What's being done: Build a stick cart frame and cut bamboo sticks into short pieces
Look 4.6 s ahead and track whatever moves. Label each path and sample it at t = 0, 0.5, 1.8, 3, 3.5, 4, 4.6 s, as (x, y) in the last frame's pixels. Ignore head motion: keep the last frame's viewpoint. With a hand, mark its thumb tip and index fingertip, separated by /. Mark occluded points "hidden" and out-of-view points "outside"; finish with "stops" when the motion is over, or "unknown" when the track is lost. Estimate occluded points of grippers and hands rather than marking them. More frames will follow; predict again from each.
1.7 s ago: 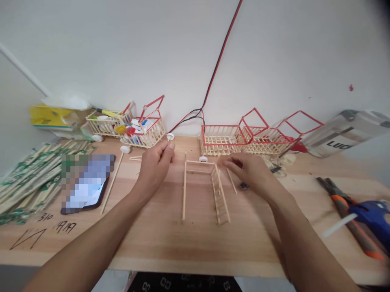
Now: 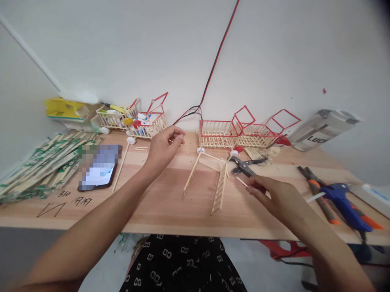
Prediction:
wooden stick cart frame: (207, 178) (207, 178) (209, 174) (219, 174) (219, 174) (219, 174) (212, 173)
short bamboo stick: (243, 182) (276, 197) (249, 173) (276, 180) hidden hidden (237, 198)
left hand: (182, 137)/(185, 136) (201, 150)/(200, 141) (180, 165)/(188, 161) (238, 170)/(263, 153) (245, 157)/(249, 166) (208, 136)/(217, 136) (182, 165)/(193, 163)
right hand: (249, 186)/(248, 189) (272, 205)/(272, 212) (241, 174)/(237, 166) (273, 183)/(264, 189) unknown

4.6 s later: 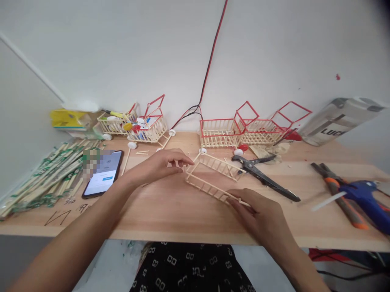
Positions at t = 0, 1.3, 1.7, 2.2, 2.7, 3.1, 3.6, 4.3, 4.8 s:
wooden stick cart frame: (213, 176) (215, 176) (216, 176) (213, 173) (204, 173) stops
short bamboo stick: (243, 202) (259, 200) (232, 157) (211, 156) (202, 156) (219, 162) (224, 189) stops
left hand: (182, 169)/(194, 166) (192, 178)/(194, 182) (189, 181)/(196, 173) (191, 182)/(193, 183) (188, 187)/(192, 184) (187, 187)/(193, 183) (189, 185)/(191, 186) stops
right hand: (233, 198)/(226, 194) (244, 197)/(237, 186) (224, 158)/(221, 156) (207, 157)/(206, 157) (196, 157)/(196, 159) (209, 162)/(204, 161) (219, 184)/(214, 185) stops

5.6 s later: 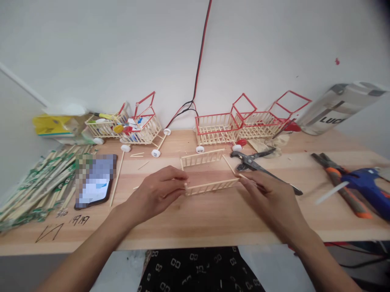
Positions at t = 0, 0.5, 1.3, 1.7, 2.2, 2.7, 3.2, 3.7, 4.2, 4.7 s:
short bamboo stick: (245, 178) (256, 167) (230, 162) (228, 166) (226, 163) (253, 159) (269, 189) (265, 209) (243, 205) (249, 209)
left hand: (183, 190)/(188, 191) (184, 191)/(190, 190) (176, 196)/(185, 195) (178, 197)/(186, 194) (177, 196)/(185, 195) (170, 193)/(180, 181) (221, 231)/(238, 226) (266, 225)/(268, 224) (253, 220)/(245, 224) (251, 221)/(246, 234)
right hand: (245, 179)/(239, 177) (255, 172)/(247, 170) (231, 163)/(230, 173) (228, 169)/(225, 178) (228, 170)/(218, 167) (250, 159)/(240, 160) (269, 175)/(261, 179) (267, 198)/(258, 204) (270, 203)/(263, 211) (275, 203)/(267, 214)

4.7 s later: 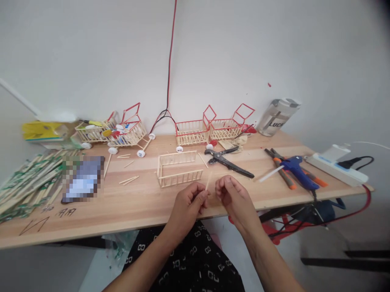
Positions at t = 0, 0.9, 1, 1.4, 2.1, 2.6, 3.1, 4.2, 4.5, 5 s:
short bamboo stick: (208, 183) (220, 170) (217, 164) (203, 161) (200, 165) (199, 169) (197, 169) stops
left hand: (208, 191)/(206, 202) (198, 192)/(203, 190) (179, 174)/(184, 171) (181, 143)/(181, 143) (186, 152)/(185, 155) stops
right hand: (225, 177)/(222, 188) (217, 169)/(217, 176) (214, 162)/(217, 168) (201, 159)/(205, 163) (197, 165)/(202, 168) (197, 166)/(201, 165) (197, 167)/(199, 169) (197, 168)/(198, 170) (200, 168)/(199, 170) (204, 177)/(199, 175)

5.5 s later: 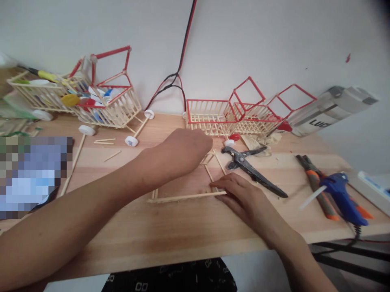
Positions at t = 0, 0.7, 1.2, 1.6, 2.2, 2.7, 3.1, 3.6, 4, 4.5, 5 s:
wooden stick cart frame: (186, 179) (187, 179) (187, 178) (187, 178) (193, 171) (191, 172) (192, 171) (195, 177) (192, 177) stops
left hand: (203, 152)/(199, 155) (203, 152)/(200, 155) (210, 150)/(200, 150) (216, 201)/(214, 196) (191, 199)/(197, 206) (192, 199)/(197, 206) (194, 201)/(199, 203) (212, 157)/(201, 157) (202, 152)/(190, 157) (201, 153)/(188, 157) (199, 153)/(189, 157)

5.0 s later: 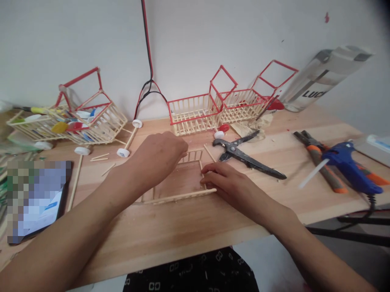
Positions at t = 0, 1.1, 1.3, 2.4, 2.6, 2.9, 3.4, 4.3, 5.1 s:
short bamboo stick: (202, 174) (202, 174) (202, 174) (203, 174) (207, 173) (212, 172) (211, 172) (225, 230) (192, 229)
left hand: (184, 153)/(177, 158) (183, 152)/(177, 157) (183, 152)/(177, 157) (180, 154)/(174, 157) (179, 154)/(174, 157) (182, 155)/(174, 156) (184, 142)/(174, 142) (255, 256)/(259, 243) (200, 240)/(210, 224)
right hand: (215, 184)/(203, 188) (214, 185)/(204, 188) (215, 185)/(202, 187) (219, 186)/(203, 187) (217, 187)/(206, 188) (214, 189)/(210, 189) (225, 182)/(226, 187) (245, 248)/(241, 247) (339, 166)/(360, 161)

